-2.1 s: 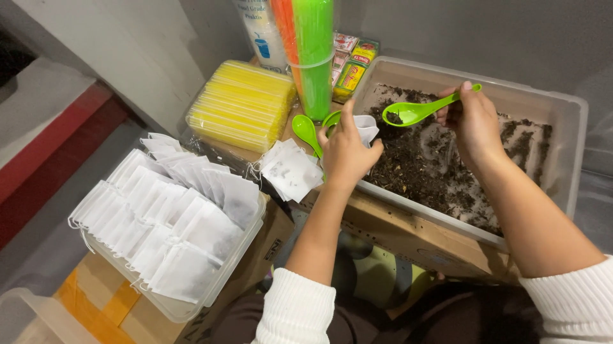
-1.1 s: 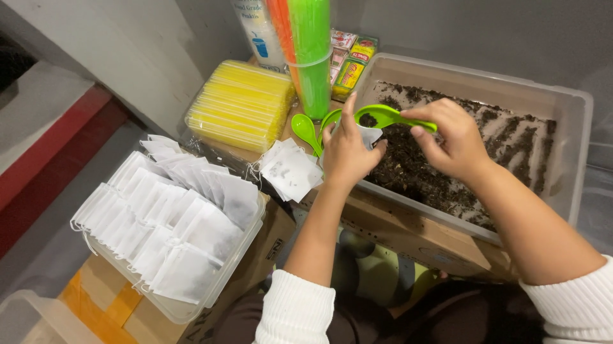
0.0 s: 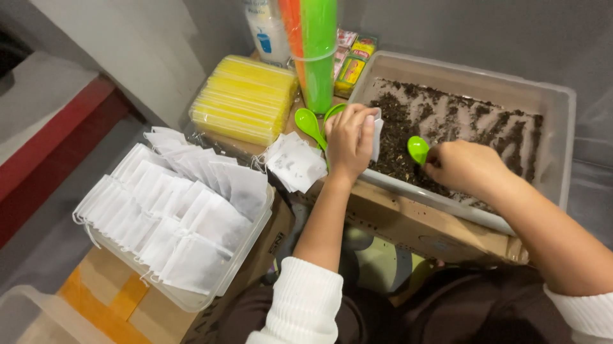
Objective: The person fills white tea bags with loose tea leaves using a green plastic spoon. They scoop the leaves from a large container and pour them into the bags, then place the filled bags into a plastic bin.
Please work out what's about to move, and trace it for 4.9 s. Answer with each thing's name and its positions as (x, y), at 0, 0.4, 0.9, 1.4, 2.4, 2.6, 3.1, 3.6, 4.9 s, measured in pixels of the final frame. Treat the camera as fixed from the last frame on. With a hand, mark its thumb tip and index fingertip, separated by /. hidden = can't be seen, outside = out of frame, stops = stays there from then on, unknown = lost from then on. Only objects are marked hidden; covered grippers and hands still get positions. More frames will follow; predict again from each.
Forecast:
green plastic spoon: (421, 155) (432, 163) stops
white tea bag: (376, 136) (378, 133) (389, 111) (392, 107) (384, 114) (382, 119) (381, 133) (388, 122) (232, 199)
left hand: (371, 117)/(378, 114) (369, 122)/(381, 111) (385, 133)/(368, 98) (394, 133)/(373, 101) (389, 125)/(372, 129) (377, 112)/(373, 120) (372, 112)/(373, 118) (354, 106)/(360, 113) (174, 248)/(163, 232)
right hand: (426, 172)/(431, 167) (379, 132)/(380, 120) (412, 97)/(407, 103) (388, 110)/(393, 101) (384, 122)/(387, 113) (384, 129)/(387, 119) (389, 117)/(387, 115) (396, 112)/(395, 109) (233, 198)/(219, 180)

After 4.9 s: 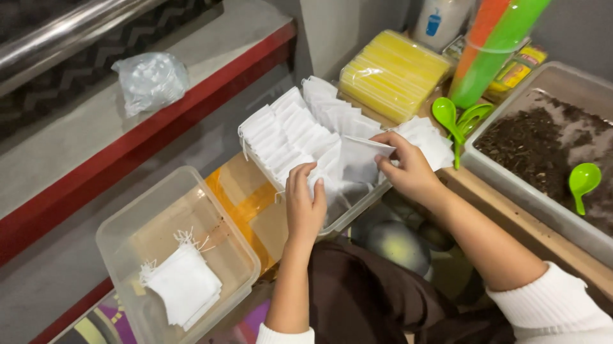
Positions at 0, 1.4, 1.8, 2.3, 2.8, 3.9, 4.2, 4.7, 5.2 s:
white tea bag: (362, 160) (379, 155) stops
white tea bag: (425, 142) (425, 142) (425, 142) (422, 145) (475, 147) (567, 147) (569, 138) (571, 133) (578, 136)
left hand: (320, 181)/(317, 165) (304, 194)/(286, 175) (354, 188)/(348, 172) (422, 178)/(427, 182) (478, 136)/(468, 132) (596, 140)/(587, 138) (585, 138)/(579, 135) (583, 145)/(599, 114) (579, 161)/outside
right hand: (378, 157)/(372, 138) (394, 171)/(387, 161) (431, 174)/(428, 169) (436, 163)/(436, 159) (473, 190)/(475, 182) (599, 136)/(608, 134) (604, 136)/(609, 135) (601, 135)/(602, 133) (598, 136)/(602, 133)

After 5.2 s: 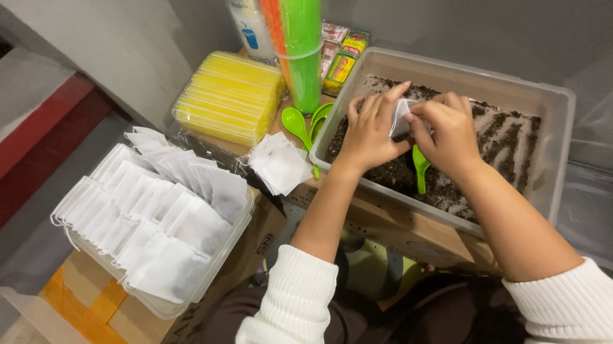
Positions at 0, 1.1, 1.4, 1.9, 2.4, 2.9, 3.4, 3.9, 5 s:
green plastic spoon: (420, 165) (420, 165) (420, 165) (420, 165) (420, 165) (420, 165) (420, 165) (420, 165) (423, 93)
white tea bag: (401, 118) (398, 108) (399, 113) (405, 109) (409, 114) (425, 94) (411, 90) (381, 108) (370, 132)
left hand: (407, 143)/(407, 83) (400, 136)/(392, 77) (396, 131)/(399, 93) (396, 131)/(404, 89) (418, 141)/(405, 94) (398, 120)/(400, 117) (406, 131)/(402, 87) (396, 114)/(370, 77) (388, 144)/(362, 97)
right hand: (410, 117)/(411, 113) (415, 121)/(400, 110) (420, 123)/(402, 108) (421, 112)/(408, 105) (419, 110)/(416, 97) (435, 99)/(434, 89) (426, 113)/(414, 103) (424, 115)/(430, 121) (441, 100)/(436, 91)

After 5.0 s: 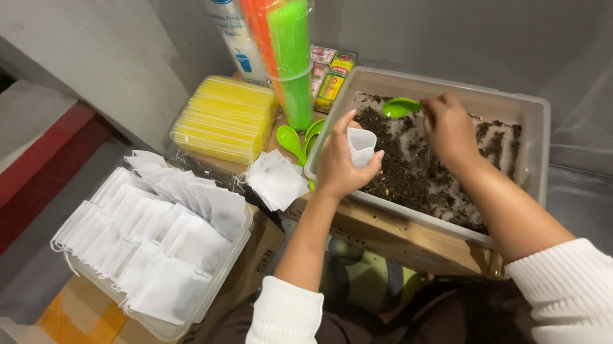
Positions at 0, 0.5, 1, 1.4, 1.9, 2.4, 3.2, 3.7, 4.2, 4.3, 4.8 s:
green plastic spoon: (410, 107) (391, 131) (392, 132) (400, 134) (421, 143) (415, 140) (409, 135) (402, 137) (389, 147) stops
white tea bag: (361, 146) (352, 140) (355, 147) (357, 147) (361, 151) (372, 155) (375, 159) (374, 155) stops
left hand: (380, 157)/(352, 114) (370, 142)/(337, 110) (368, 155)/(342, 116) (371, 152)/(343, 113) (376, 154)/(352, 120) (380, 172)/(368, 124) (378, 176)/(370, 132) (377, 169)/(367, 132) (374, 168)/(362, 123) (371, 168)/(360, 125) (376, 167)/(364, 132)
right hand: (427, 113)/(422, 104) (406, 130)/(399, 125) (408, 129)/(403, 126) (424, 114)/(418, 119) (463, 101)/(446, 119) (457, 105)/(442, 119) (450, 98)/(434, 114) (437, 106)/(423, 117) (404, 133)/(397, 139) (400, 137)/(393, 140) (401, 147)/(394, 147)

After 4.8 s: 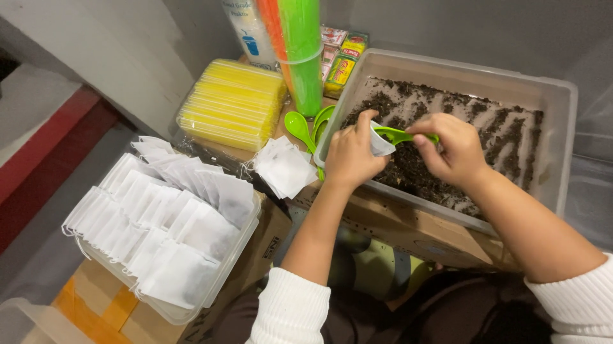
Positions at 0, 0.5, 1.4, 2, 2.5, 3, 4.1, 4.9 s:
green plastic spoon: (399, 136) (394, 137) (424, 105) (417, 128) (423, 125) (430, 117) (412, 118) (397, 127)
right hand: (414, 134)/(407, 134) (404, 152)/(402, 143) (456, 96)/(451, 98) (434, 111)/(430, 114) (457, 97)/(445, 110) (469, 87)/(454, 100) (447, 96)/(437, 103) (415, 131)/(407, 127)

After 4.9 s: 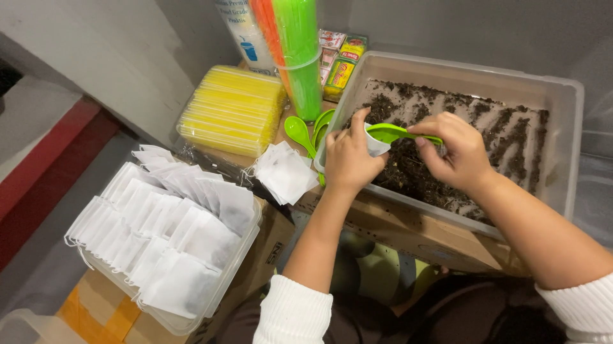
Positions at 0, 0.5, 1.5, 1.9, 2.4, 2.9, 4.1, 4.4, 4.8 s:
green plastic spoon: (397, 132) (424, 109) (431, 143) (434, 135) (445, 144) (435, 142) (418, 120) (407, 125) (402, 130)
white tea bag: (376, 142) (372, 140) (363, 147) (372, 146) (372, 145) (375, 147) (377, 145) (377, 149) (374, 149)
left hand: (382, 153)/(368, 113) (382, 148)/(364, 120) (381, 149)/(354, 120) (385, 153)/(363, 113) (386, 155)/(356, 102) (385, 159)/(362, 106) (389, 158)/(369, 114) (386, 154)/(366, 112) (382, 159)/(362, 114)
right hand: (416, 136)/(408, 132) (460, 112)/(450, 111) (448, 118)/(440, 122) (462, 101)/(453, 112) (454, 103)/(452, 125) (455, 97)/(443, 121) (465, 89)/(447, 105) (444, 102)/(428, 112) (427, 125)/(420, 121)

